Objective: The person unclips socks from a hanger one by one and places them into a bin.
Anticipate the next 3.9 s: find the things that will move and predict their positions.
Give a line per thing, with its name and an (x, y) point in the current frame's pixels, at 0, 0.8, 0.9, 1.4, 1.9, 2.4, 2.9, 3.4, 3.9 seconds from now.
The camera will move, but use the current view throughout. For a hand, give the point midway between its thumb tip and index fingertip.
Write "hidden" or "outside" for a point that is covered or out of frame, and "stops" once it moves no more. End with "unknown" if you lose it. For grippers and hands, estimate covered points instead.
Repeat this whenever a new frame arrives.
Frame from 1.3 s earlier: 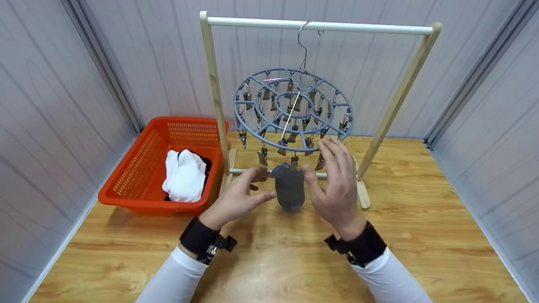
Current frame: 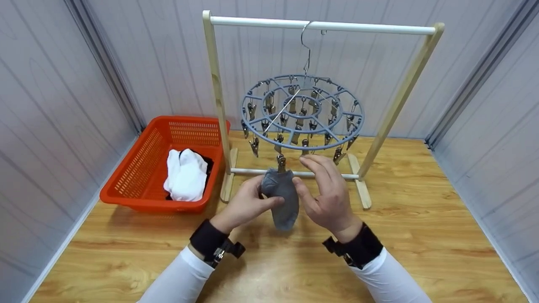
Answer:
gray sock: (283, 199) (286, 204) (286, 204) (287, 204) (287, 204) (288, 205) (287, 207) (285, 207) (281, 211)
left hand: (281, 189) (285, 197) (285, 198) (285, 198) (285, 199) (285, 203) (285, 204) (284, 204) (280, 203)

